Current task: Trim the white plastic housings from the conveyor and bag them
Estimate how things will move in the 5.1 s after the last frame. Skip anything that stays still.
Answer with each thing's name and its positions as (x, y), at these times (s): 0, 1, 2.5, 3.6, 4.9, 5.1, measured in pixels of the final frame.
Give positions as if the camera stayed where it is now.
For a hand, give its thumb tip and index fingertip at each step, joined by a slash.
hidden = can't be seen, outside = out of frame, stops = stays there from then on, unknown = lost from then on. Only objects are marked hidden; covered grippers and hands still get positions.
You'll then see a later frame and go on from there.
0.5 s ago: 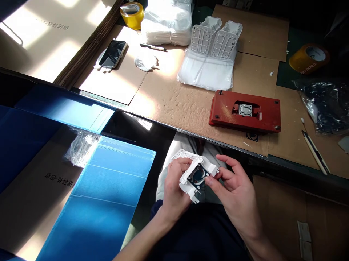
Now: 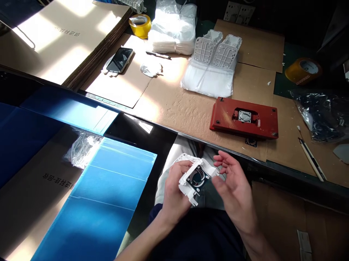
white plastic housing with black insert: (195, 176) (295, 94) (260, 102) (173, 153) (172, 165) (174, 176)
clear plastic bag: hidden hidden hidden (203, 77) (228, 61) (229, 118)
left hand: (200, 180)/(194, 178) (187, 158)/(181, 149) (199, 156)/(197, 150) (179, 148)/(174, 142) (180, 166)/(176, 153) (181, 175)/(182, 157)
right hand: (214, 175)/(221, 153) (325, 79)/(345, 52) (250, 66)/(246, 60) (198, 84)/(201, 83) (247, 48)/(254, 46) (222, 124)/(225, 120)

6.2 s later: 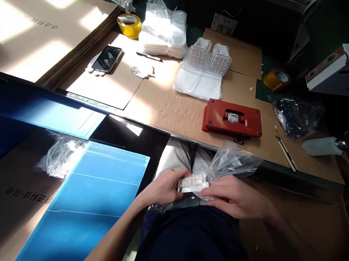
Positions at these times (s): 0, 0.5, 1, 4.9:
white plastic housing with black insert: (188, 186) (182, 188) (187, 171) hidden
clear plastic bag: (226, 165) (196, 169) (176, 168) hidden
white plastic housing: (220, 60) (220, 60) (220, 60) (183, 129)
left hand: (183, 197)/(192, 180) (181, 173)/(180, 171) (169, 179)/(171, 191) (171, 121)/(199, 123)
right hand: (210, 203)/(203, 200) (188, 225)/(181, 208) (195, 177)/(195, 174) (235, 148)/(227, 133)

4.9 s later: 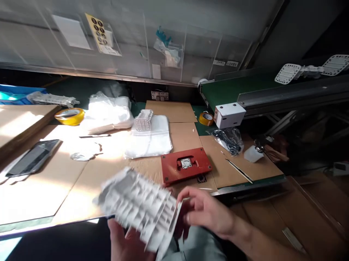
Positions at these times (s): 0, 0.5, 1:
white plastic housing: (141, 209) outside outside
cream-handled utility knife: (239, 170) (238, 170) (234, 176)
left hand: (118, 217)/(154, 196) (137, 255)/(174, 237) outside
right hand: (182, 219)/(177, 200) (238, 172)/(239, 171) (233, 180)/(230, 174)

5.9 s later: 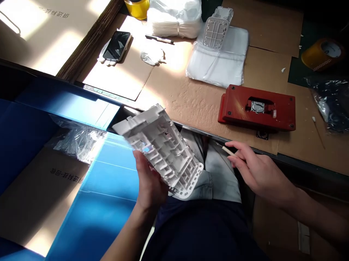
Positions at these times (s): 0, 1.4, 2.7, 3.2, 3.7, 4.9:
white plastic housing: hidden (199, 164) (164, 147) (151, 148) stops
cream-handled utility knife: (230, 152) (219, 157) (225, 166) (232, 163) (220, 162) (212, 171)
right hand: (231, 158)/(225, 148) (212, 217)/(196, 192) (223, 161)/(217, 145) (223, 167)/(215, 155) (209, 172)/(210, 150) (202, 182)/(205, 163)

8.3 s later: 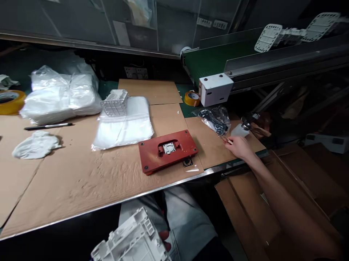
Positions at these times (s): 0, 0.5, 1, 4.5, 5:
cream-handled utility knife: (229, 141) (261, 133) (251, 155) hidden (225, 230)
long cotton swab: (220, 136) (251, 129) hidden (209, 157) (209, 157)
right hand: (225, 143)/(227, 143) (259, 136)/(258, 138) (237, 155)/(236, 152) unknown

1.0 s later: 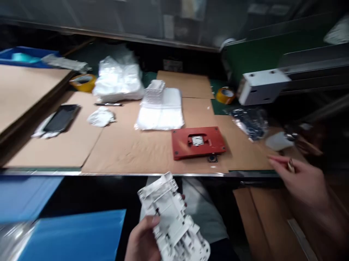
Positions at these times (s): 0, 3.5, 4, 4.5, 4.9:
white plastic housing: hidden (218, 250) (193, 238) (178, 239) (181, 243)
cream-handled utility knife: (291, 167) hidden (244, 231) (212, 221) (202, 233)
grey plate with yellow strips: hidden hidden (217, 221) (181, 225) (182, 231)

